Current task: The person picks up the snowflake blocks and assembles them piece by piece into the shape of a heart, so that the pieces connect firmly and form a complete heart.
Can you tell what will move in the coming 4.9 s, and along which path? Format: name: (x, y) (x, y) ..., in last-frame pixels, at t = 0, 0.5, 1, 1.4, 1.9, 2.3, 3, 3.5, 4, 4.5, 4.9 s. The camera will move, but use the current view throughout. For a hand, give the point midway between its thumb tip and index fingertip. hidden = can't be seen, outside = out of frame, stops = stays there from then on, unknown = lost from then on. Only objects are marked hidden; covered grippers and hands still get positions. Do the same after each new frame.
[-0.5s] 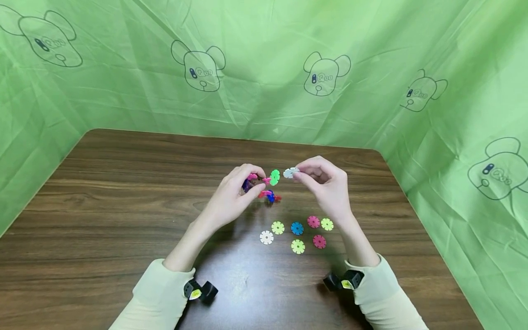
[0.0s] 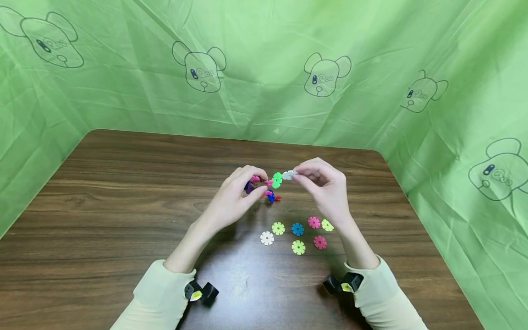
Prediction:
multicolored chain of snowflake blocks: (252, 184) (252, 184) (250, 186) (250, 189) (255, 190) (257, 191) (258, 191) (258, 190) (243, 185) (237, 196) (236, 196)
white snowflake block: (289, 175) (286, 177) (283, 178) (279, 181) (275, 184) (275, 185) (273, 186) (274, 185) (265, 173) (248, 162) (246, 161)
left hand: (266, 185) (266, 186) (265, 180) (270, 188) (271, 191) (271, 192) (271, 192) (271, 191) (262, 182) (249, 174) (248, 174)
right hand: (294, 174) (291, 177) (287, 179) (283, 181) (279, 185) (280, 186) (279, 190) (278, 187) (280, 180) (272, 203) (272, 224)

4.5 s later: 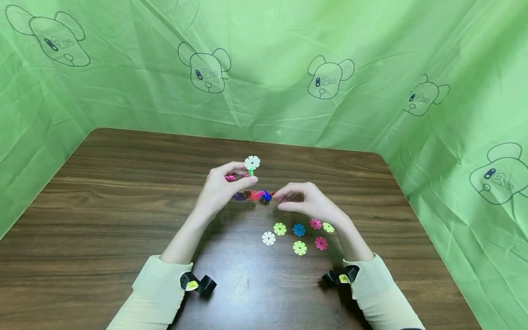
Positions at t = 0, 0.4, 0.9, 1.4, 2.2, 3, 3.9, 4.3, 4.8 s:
multicolored chain of snowflake blocks: (240, 195) (239, 195) (238, 196) (237, 197) (241, 199) (250, 189) (254, 192) (262, 193) (268, 196)
white snowflake block: (252, 162) (250, 162) (248, 161) (250, 163) (255, 166) (264, 175) (267, 178) stops
yellow snowflake block: (280, 229) (280, 229) (280, 228) (281, 228) (281, 201) (283, 184) (282, 181) stops
left hand: (252, 174) (251, 174) (250, 174) (252, 176) (258, 179) (266, 186) stops
right hand: (275, 204) (274, 224) (276, 232) (278, 233) (276, 203) (280, 184) (279, 177) (280, 180) (278, 182)

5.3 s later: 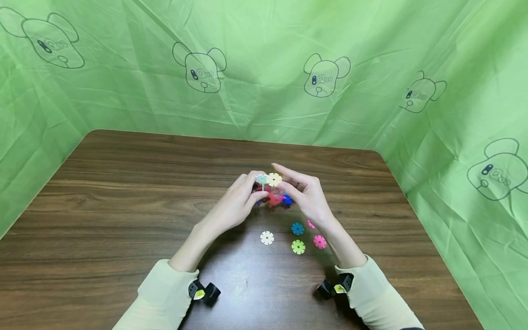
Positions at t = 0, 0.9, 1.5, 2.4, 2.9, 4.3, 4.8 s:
multicolored chain of snowflake blocks: (264, 198) (246, 203) (245, 202) (245, 202) (245, 202) (258, 200) (258, 201)
white snowflake block: (262, 179) (245, 170) (241, 168) (242, 169) (245, 170) (253, 178) (255, 180)
yellow snowflake block: (274, 180) (256, 167) (251, 165) (253, 165) (255, 167) (265, 178) (267, 180)
white snowflake block: (266, 237) (266, 237) (266, 237) (268, 238) (270, 236) (281, 179) (280, 180)
left hand: (265, 186) (253, 180) (248, 178) (250, 178) (253, 179) (260, 184) (262, 185)
right hand: (274, 175) (264, 202) (263, 238) (264, 244) (265, 242) (281, 177) (280, 178)

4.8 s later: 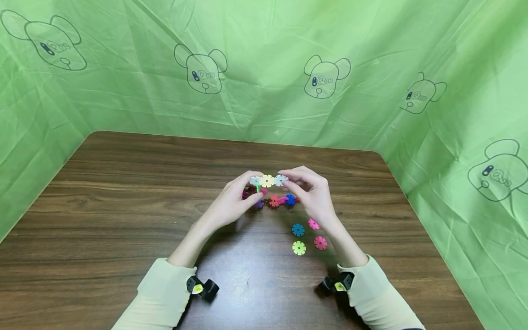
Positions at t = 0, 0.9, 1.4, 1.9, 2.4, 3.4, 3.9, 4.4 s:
multicolored chain of snowflake blocks: (259, 202) (258, 203) (258, 203) (258, 203) (258, 204) (247, 199) stops
white snowflake block: (256, 181) (256, 183) (257, 184) (255, 183) (255, 184) (241, 175) stops
yellow snowflake block: (267, 181) (268, 184) (267, 184) (266, 182) (265, 184) (252, 171) (248, 170) (247, 170)
white snowflake block: (280, 181) (277, 183) (276, 183) (275, 181) (275, 183) (262, 168) (258, 166) (257, 166)
left hand: (262, 186) (266, 185) (267, 187) (265, 185) (266, 186) (250, 174) stops
right hand: (281, 178) (279, 182) (278, 182) (280, 180) (279, 182) (296, 202) (294, 228) (293, 232)

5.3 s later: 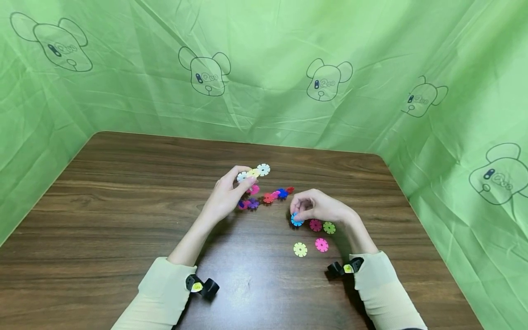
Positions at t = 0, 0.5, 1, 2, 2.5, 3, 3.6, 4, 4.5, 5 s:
white snowflake block: (243, 177) (248, 179) (253, 184) (255, 187) (256, 187) (253, 185) stops
yellow snowflake block: (253, 173) (260, 178) (265, 182) (267, 186) (267, 187) (264, 184) stops
white snowflake block: (263, 170) (271, 176) (277, 182) (278, 185) (278, 186) (276, 182) stops
blue snowflake block: (296, 219) (295, 193) (294, 185) (290, 184) (288, 185) (286, 181) stops
left hand: (252, 176) (260, 178) (266, 183) (269, 187) (269, 187) (266, 184) stops
right hand: (293, 220) (293, 193) (293, 187) (287, 185) (285, 185) (289, 178) (309, 205) (313, 222) (313, 227) (313, 227)

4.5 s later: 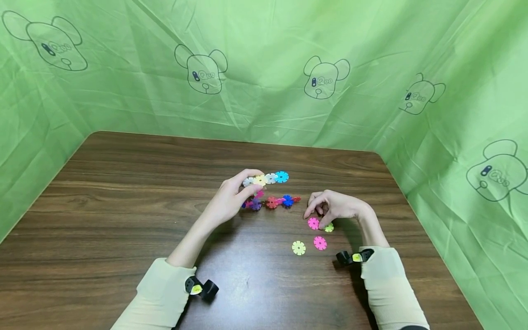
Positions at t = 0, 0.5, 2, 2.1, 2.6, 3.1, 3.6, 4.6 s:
white snowflake block: (271, 178) (272, 180) (273, 178) (273, 179) (278, 183) (280, 185) (280, 184) (274, 177)
blue snowflake block: (282, 177) (283, 178) (284, 177) (285, 177) (290, 182) (291, 184) (290, 183) (285, 176)
pink snowflake block: (314, 224) (313, 222) (312, 191) (310, 187) (309, 180) (305, 181) (302, 183) (295, 174)
left hand: (261, 180) (262, 181) (263, 180) (264, 180) (269, 184) (270, 186) (271, 187) (264, 180)
right hand: (312, 225) (312, 225) (308, 192) (308, 188) (308, 177) (304, 180) (302, 181) (309, 179)

